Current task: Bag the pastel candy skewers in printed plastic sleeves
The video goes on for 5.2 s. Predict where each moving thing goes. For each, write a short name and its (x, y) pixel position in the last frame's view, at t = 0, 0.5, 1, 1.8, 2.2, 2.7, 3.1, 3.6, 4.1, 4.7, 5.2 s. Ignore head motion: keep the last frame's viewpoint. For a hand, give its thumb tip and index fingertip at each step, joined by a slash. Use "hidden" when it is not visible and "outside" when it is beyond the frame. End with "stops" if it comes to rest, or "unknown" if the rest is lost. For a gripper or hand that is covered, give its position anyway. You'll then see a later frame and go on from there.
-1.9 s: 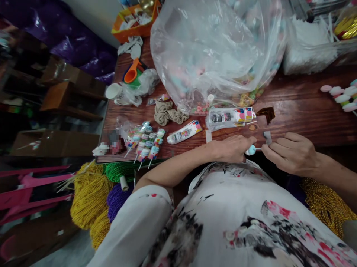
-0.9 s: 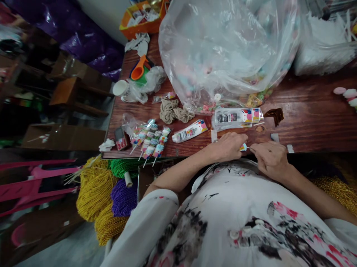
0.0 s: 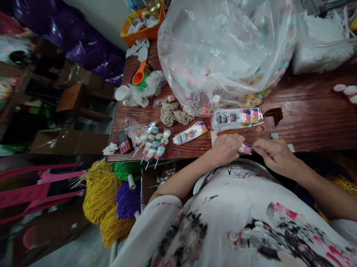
pastel candy skewer: (244, 149) (248, 146) (240, 136) (238, 142) (238, 147) (238, 144) (238, 147) (232, 155) hidden hidden (241, 139)
printed plastic sleeve: (241, 149) (245, 146) (239, 138) (237, 144) (237, 148) (237, 145) (237, 152) (229, 159) hidden hidden hidden
left hand: (238, 149)/(241, 144) (254, 144)/(254, 144) (242, 132)/(243, 126) (244, 151)/(246, 141) (245, 154)/(246, 141) (238, 147)/(243, 142) (239, 145)/(245, 150) (240, 143)/(240, 149) (239, 146)/(236, 152) (243, 151)/(237, 157) (244, 139)/(243, 143)
right hand: (257, 149)/(255, 154) (258, 134)/(253, 138) (247, 133)/(246, 130) (250, 146)/(249, 139) (243, 151)/(244, 153) (243, 147)/(245, 147) (242, 143)/(240, 143) (243, 146)/(237, 143) (242, 142)/(245, 147) (247, 146)/(244, 150) (276, 111)/(276, 107)

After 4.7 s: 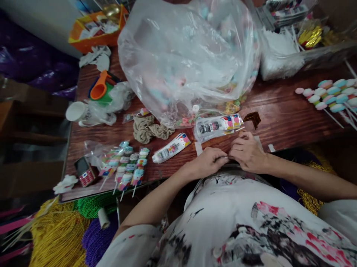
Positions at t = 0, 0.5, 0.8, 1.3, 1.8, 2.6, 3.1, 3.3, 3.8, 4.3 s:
pastel candy skewer: hidden (227, 149) (223, 148) (221, 153) (220, 157) (222, 153) (218, 155) (218, 154) (227, 153) (221, 180)
printed plastic sleeve: hidden hidden (221, 153) (220, 157) (217, 162) (221, 157) (217, 158) (218, 157) (216, 168) (215, 181)
gold twist tie: hidden hidden hidden hidden hidden (250, 131) (216, 146) (220, 145) (232, 150) (233, 170)
left hand: (230, 162)/(226, 168) (229, 148)/(229, 152) (227, 147)/(227, 149) (227, 150)/(225, 151) (224, 151)/(223, 152) (226, 148)/(227, 149) (221, 150)/(222, 154) (221, 148)/(224, 151) (231, 153)/(232, 160) (234, 185)/(232, 180)
right hand: (233, 155)/(232, 159) (254, 116)/(254, 112) (256, 107)/(253, 107) (265, 107)/(260, 107) (290, 122)/(290, 111) (255, 141)/(251, 138) (226, 149)/(219, 148) (226, 149)/(227, 138) (229, 155)/(234, 154) (244, 180)/(237, 184)

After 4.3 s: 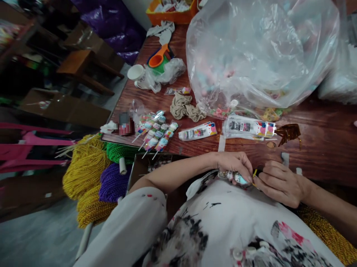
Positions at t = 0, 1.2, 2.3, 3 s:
pastel candy skewer: (240, 179) (253, 142) (201, 156) hidden
printed plastic sleeve: (233, 177) (250, 133) (199, 156) hidden
gold twist tie: (255, 174) (259, 162) (210, 164) hidden
right hand: (266, 189)/(254, 190) (260, 156)/(261, 164) (237, 166)/(236, 164) (261, 169)/(258, 172)

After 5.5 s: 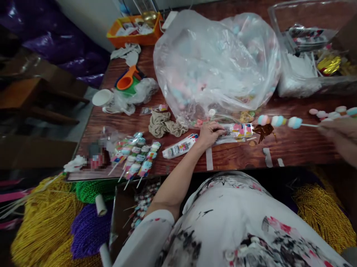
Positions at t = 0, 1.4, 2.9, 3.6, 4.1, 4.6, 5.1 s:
pastel candy skewer: (286, 122) (254, 137) (247, 144) (245, 143) (245, 146) (252, 136) (233, 145)
printed plastic sleeve: (233, 131) (231, 132) (227, 137) (225, 135) (226, 137) (231, 125) (213, 131)
left hand: (226, 131)/(226, 131) (228, 134)/(227, 134) (227, 142)/(234, 134) (231, 143)/(235, 139) (230, 146)/(238, 142) (245, 153)/(228, 123) (209, 113)/(218, 129)
right hand: (321, 131)/(318, 128) (282, 149)/(276, 146) (272, 156)/(267, 153) (272, 156)/(264, 150) (269, 157)/(264, 154) (272, 155)/(270, 151) (255, 163)/(252, 158)

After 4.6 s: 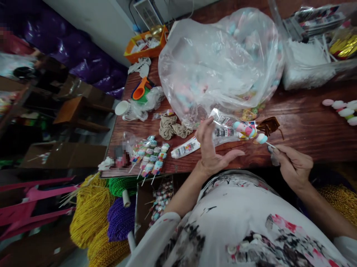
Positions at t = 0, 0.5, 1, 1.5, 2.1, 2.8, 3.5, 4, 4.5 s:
pastel candy skewer: (253, 133) (233, 144) (234, 143) (230, 145) (229, 146) (227, 144) (231, 145) (232, 145) (236, 141)
printed plastic sleeve: (231, 124) (212, 131) (211, 132) (213, 130) (208, 130) (211, 130) (223, 136) (225, 142) (232, 141)
left hand: (243, 152)/(225, 123) (206, 114)/(217, 129) (201, 117)/(213, 131) (211, 119)/(221, 134) (206, 116)/(215, 128) (211, 121)/(222, 134) (227, 134)/(233, 139) (223, 126)/(222, 138) (236, 165)/(235, 160)
right hand: (275, 153)/(273, 148) (256, 161)/(252, 156) (254, 161)/(250, 161) (251, 163)/(247, 155) (247, 167)/(245, 161) (244, 165)/(239, 159) (238, 154)/(238, 159) (244, 151)/(244, 150) (260, 141)/(258, 135)

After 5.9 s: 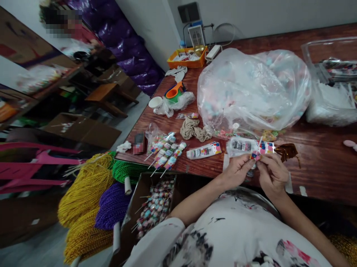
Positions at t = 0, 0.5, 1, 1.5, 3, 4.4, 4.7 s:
pastel candy skewer: (253, 163) (246, 169) (245, 176) (244, 184) (257, 168) (262, 174) (252, 190)
printed plastic sleeve: (252, 168) (244, 174) (242, 180) (239, 185) (254, 172) (259, 176) (246, 189)
gold twist tie: hidden hidden hidden hidden (300, 163) (270, 170) (267, 185)
left hand: (258, 162)/(262, 165) (252, 159)/(251, 165) (253, 177)/(248, 181) (258, 183)/(253, 187) (264, 164)/(263, 164) (269, 171)/(262, 175) (269, 193)/(262, 192)
right hand: (260, 163)/(256, 161) (257, 161)/(255, 151) (257, 169)/(259, 176) (261, 183)/(254, 181) (301, 165)/(300, 165) (265, 175)/(268, 176) (271, 195)/(266, 197)

